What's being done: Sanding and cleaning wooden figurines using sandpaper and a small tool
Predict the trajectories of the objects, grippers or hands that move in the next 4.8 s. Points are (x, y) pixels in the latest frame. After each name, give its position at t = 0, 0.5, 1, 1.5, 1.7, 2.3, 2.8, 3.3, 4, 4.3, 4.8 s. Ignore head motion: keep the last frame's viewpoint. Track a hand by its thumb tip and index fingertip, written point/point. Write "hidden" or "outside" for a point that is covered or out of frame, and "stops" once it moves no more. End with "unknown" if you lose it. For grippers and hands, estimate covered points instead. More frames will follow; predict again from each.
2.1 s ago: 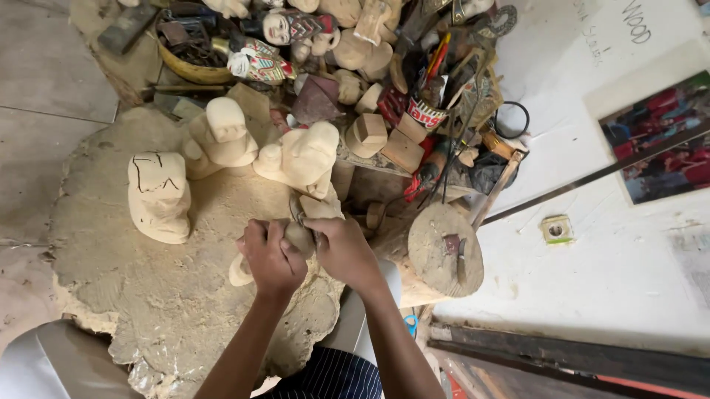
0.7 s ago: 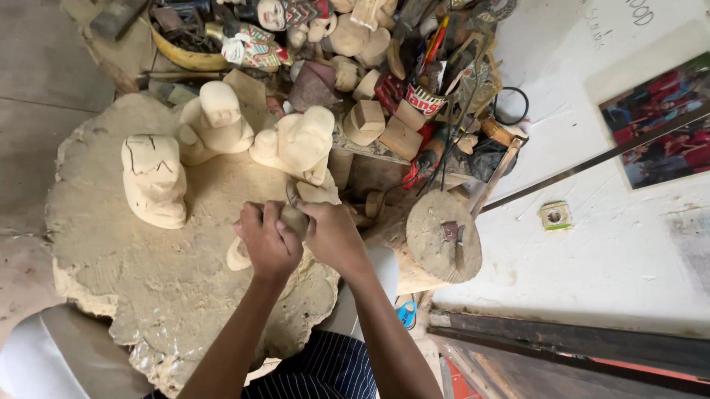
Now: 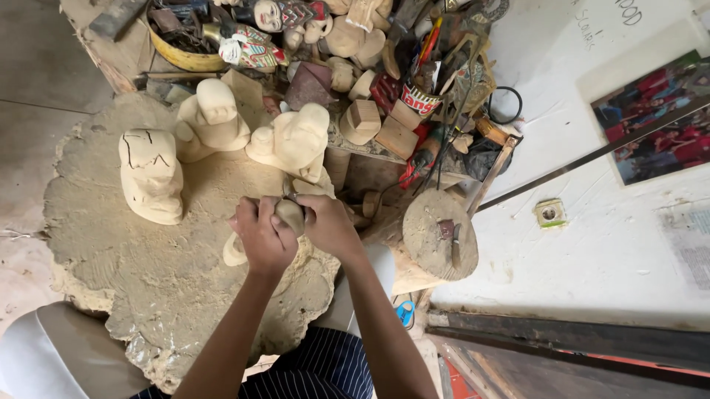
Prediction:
pale carved wooden seated figurine: (272, 226) (270, 229) (274, 234) (283, 225) (282, 236) (252, 272) (235, 265) (247, 249) (230, 248) (231, 249) (237, 254)
small dark brown piece of sandpaper: (304, 213) (314, 251) (323, 260) (325, 256) (329, 258) (300, 245) (269, 238) (324, 214) (247, 223) (223, 234) (234, 227)
left hand: (275, 218)/(277, 205) (284, 211)/(283, 200) (305, 209)/(307, 210) (311, 231)/(303, 197) (302, 251)/(307, 223) (248, 312)/(229, 270) (239, 297)/(211, 260) (237, 264)/(223, 246) (205, 261)/(203, 252) (202, 269)/(201, 264) (211, 275)/(207, 269)
right hand: (307, 208)/(288, 199) (324, 249)/(317, 234) (331, 255)/(327, 242) (335, 256)/(332, 243) (339, 257)/(335, 247) (300, 250)/(293, 241) (267, 243)/(261, 226) (333, 218)/(319, 219) (243, 223)/(245, 203) (230, 249)/(216, 242) (221, 245)/(225, 247)

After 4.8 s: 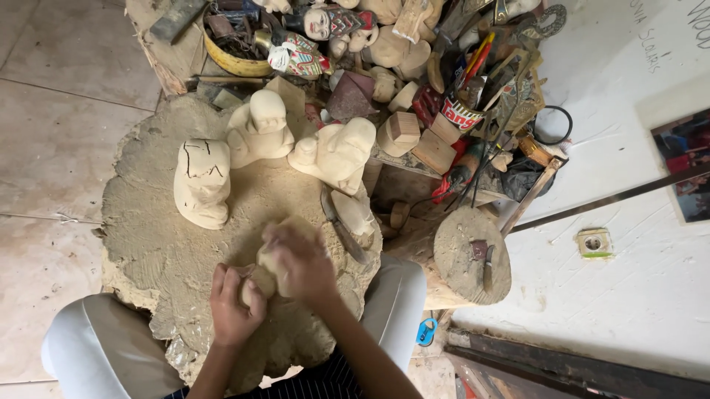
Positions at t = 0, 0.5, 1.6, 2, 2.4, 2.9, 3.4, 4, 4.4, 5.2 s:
small dark brown piece of sandpaper: (280, 238) (293, 225) (299, 229) (301, 225) (299, 226) (278, 251) (276, 247) (296, 243) (289, 257) (289, 262)
right hand: (266, 256)/(269, 258) (304, 241)/(284, 234) (299, 233)/(287, 237) (302, 226)/(295, 238) (300, 238)/(294, 245) (272, 248)/(272, 245) (281, 251)/(275, 249) (294, 257)/(285, 251) (293, 282)/(275, 273) (296, 278)/(280, 266)

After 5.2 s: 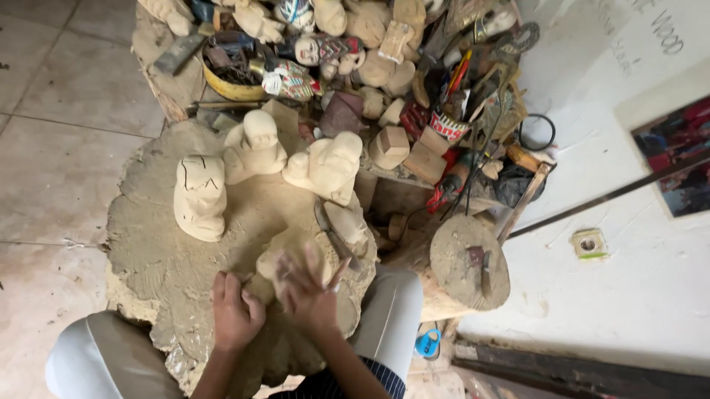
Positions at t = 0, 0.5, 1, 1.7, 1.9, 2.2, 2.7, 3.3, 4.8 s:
pale carved wooden seated figurine: (277, 266) (282, 267) (280, 269) (297, 264) (291, 265) (271, 252) (270, 251) (293, 257) (284, 260)
small dark brown piece of sandpaper: (284, 267) (305, 240) (275, 244) (331, 223) (356, 248) (346, 267) (344, 270) (315, 275) hidden
left hand: (246, 294)/(247, 280) (254, 290)/(253, 281) (256, 293)/(255, 282) (260, 284)/(259, 275) (257, 277)/(259, 273) (265, 258)/(265, 252) (281, 238)/(276, 228) (307, 265)/(301, 221) (270, 270)/(254, 223)
right hand: (290, 283)/(276, 271) (304, 242)/(299, 246) (282, 252)/(277, 264) (332, 224)/(330, 225) (360, 235)/(355, 253) (353, 258)/(343, 254) (351, 258)/(339, 251) (325, 267)/(332, 247) (327, 276)/(327, 252)

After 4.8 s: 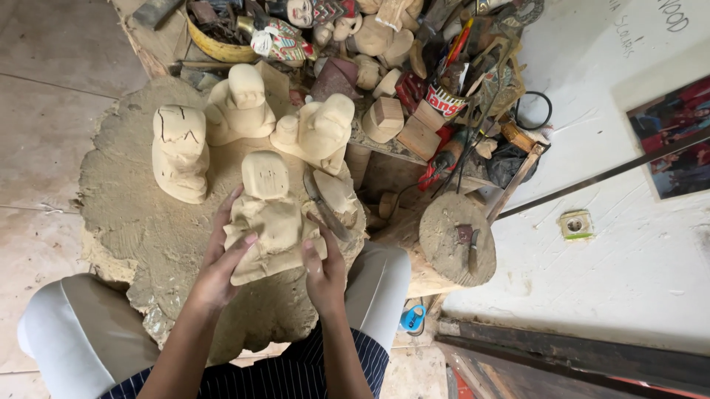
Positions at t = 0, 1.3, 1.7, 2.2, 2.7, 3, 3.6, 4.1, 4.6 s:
pale carved wooden seated figurine: (270, 222) (256, 210) (259, 207) (267, 233) (266, 233) (267, 230) (271, 232) stops
small dark brown piece of sandpaper: hidden (331, 222) (311, 212) (305, 206) (302, 219) (299, 203) (308, 218) stops
left hand: (253, 229)/(238, 182) (266, 235)/(234, 201) (292, 275)/(275, 199) (290, 281)/(281, 216) (284, 272)/(273, 211) (279, 244)/(280, 209) (277, 261)/(280, 206) (283, 265)/(280, 207) (295, 274)/(280, 208)
right hand: (314, 241)/(315, 217) (335, 235)/(340, 223) (307, 222)/(305, 204) (318, 225)/(299, 210) (311, 242)/(303, 230) (310, 222)/(301, 210) (304, 233)/(306, 229) (315, 246)/(304, 218) (306, 250)/(303, 222)

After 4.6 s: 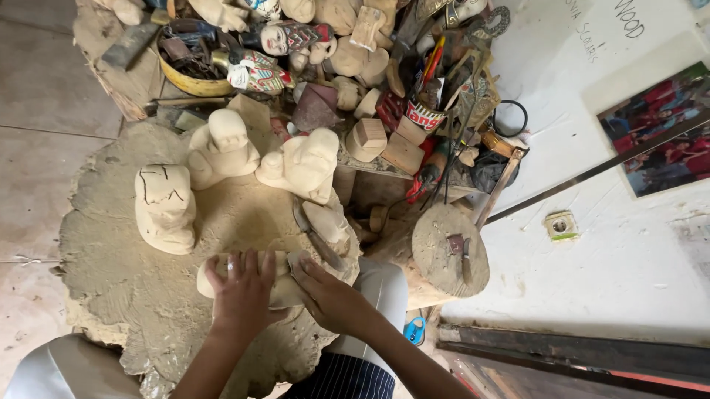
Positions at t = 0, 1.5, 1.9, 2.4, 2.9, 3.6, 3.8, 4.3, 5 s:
small dark brown piece of sandpaper: (300, 263) (304, 245) (303, 236) (303, 240) (304, 248) (304, 246) (311, 279) (312, 280) (308, 263)
right hand: (299, 294)/(293, 264) (299, 274)/(291, 250) (304, 245)/(297, 236) (306, 243)/(297, 234) (311, 245)/(299, 238) (310, 245)/(300, 235) (315, 277)/(305, 266) (316, 278)/(306, 266) (313, 260)/(301, 251)

